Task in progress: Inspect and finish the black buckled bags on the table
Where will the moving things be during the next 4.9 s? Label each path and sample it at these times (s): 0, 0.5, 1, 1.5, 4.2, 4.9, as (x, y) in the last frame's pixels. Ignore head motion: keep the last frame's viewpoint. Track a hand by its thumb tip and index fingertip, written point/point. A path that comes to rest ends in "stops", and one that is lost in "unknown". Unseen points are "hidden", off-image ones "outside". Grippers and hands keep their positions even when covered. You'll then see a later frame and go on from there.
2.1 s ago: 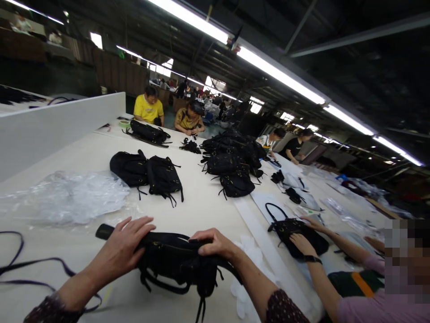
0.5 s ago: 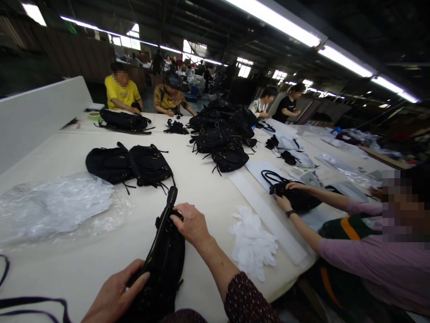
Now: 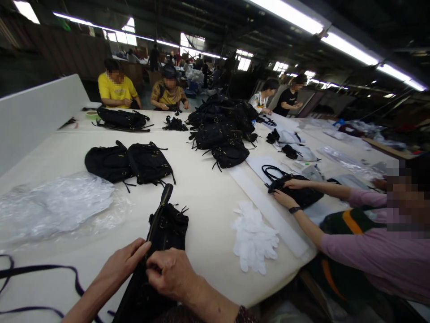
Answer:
left hand: (150, 244)/(143, 255) (150, 232)/(143, 241) (141, 237)/(139, 240) (141, 234)/(141, 233) (138, 303)/(149, 284) (137, 282)/(143, 280)

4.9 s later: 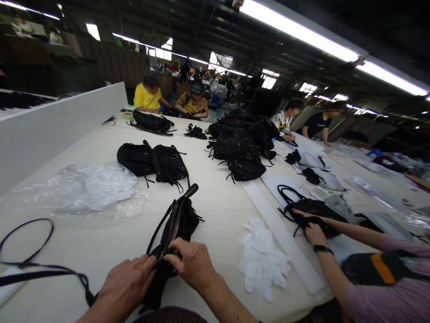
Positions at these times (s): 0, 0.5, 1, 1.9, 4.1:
black bag with gold buckles: (169, 251) (170, 257) (169, 260) (172, 262) hidden
left hand: (152, 267)/(155, 268) (137, 291)/(152, 296) unknown
right hand: (167, 255)/(169, 253) (179, 257)/(175, 258) (175, 259)/(172, 257) (201, 297)/(196, 260) unknown

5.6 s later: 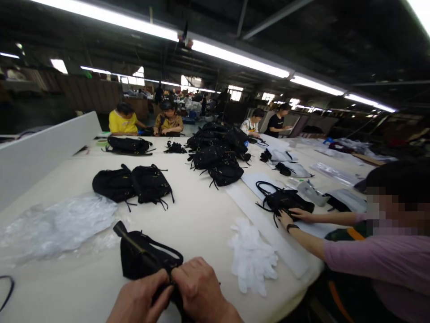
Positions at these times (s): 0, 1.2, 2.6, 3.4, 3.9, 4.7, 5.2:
black bag with gold buckles: (151, 262) (146, 275) (141, 277) (142, 266) (153, 267) (159, 264) (159, 265)
right hand: (178, 285)/(177, 285) (174, 301)/(177, 293) (162, 294)/(157, 296) (188, 240)/(184, 238) (197, 256)/(198, 254) (195, 252)/(195, 252) (194, 255)/(195, 256)

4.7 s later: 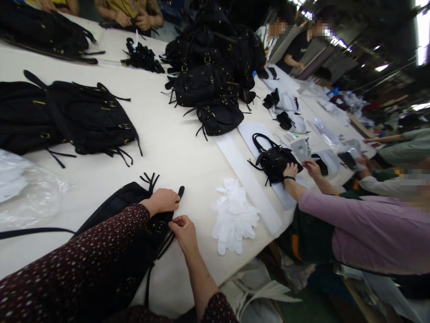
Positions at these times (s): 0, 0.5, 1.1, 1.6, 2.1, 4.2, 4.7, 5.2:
black bag with gold buckles: (121, 247) (118, 250) (117, 256) (117, 255) (110, 249) hidden (222, 79) (213, 59)
left hand: (177, 203)/(175, 204) (175, 206)/(173, 206) (168, 192)/(161, 197) (165, 190)/(164, 186) (136, 291)/(149, 279) unknown
right hand: (173, 224)/(173, 222) (172, 227)/(173, 226) (164, 243)/(164, 243) (166, 249)/(165, 247) (161, 261)/(163, 256) unknown

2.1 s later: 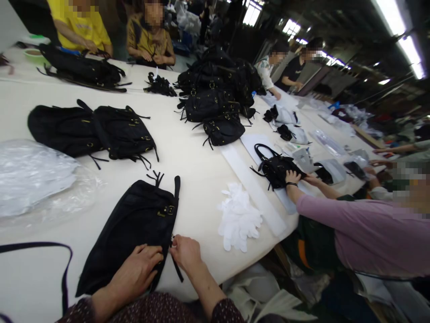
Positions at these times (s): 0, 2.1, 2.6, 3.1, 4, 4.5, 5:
black bag with gold buckles: (131, 238) hidden (226, 99) (217, 86) stops
black bag with gold buckles: (124, 133) (124, 133) (124, 133) (124, 133) (125, 130) (146, 184) (158, 211)

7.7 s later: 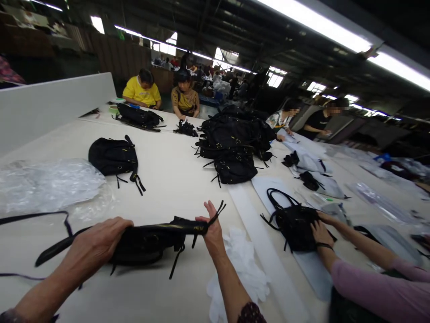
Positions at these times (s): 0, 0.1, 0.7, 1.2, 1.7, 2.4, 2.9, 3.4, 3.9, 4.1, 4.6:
black bag with gold buckles: (138, 244) (140, 244) (135, 249) (129, 252) (119, 282) (118, 277) (135, 226) (137, 226) (136, 229) (135, 232) (139, 241)
left hand: (119, 232)/(129, 225) (121, 232)/(132, 225) (129, 239)/(139, 232) (134, 255)/(142, 239) (163, 319)/outside (164, 319)/(171, 307) (152, 272)/(157, 259) (175, 287)/(174, 281) (161, 287)/(156, 293) (151, 280)/(146, 286) (140, 286)/(138, 287)
right hand: (200, 222)/(210, 203) (205, 228)/(209, 207) (212, 277)/(202, 273) (197, 289)/(195, 289) (184, 300)/(182, 308) (197, 290)/(195, 291) (178, 273)/(179, 277) (175, 280)/(176, 280) (170, 296)/(171, 304) (169, 304)/(171, 315) (179, 304)/(180, 306)

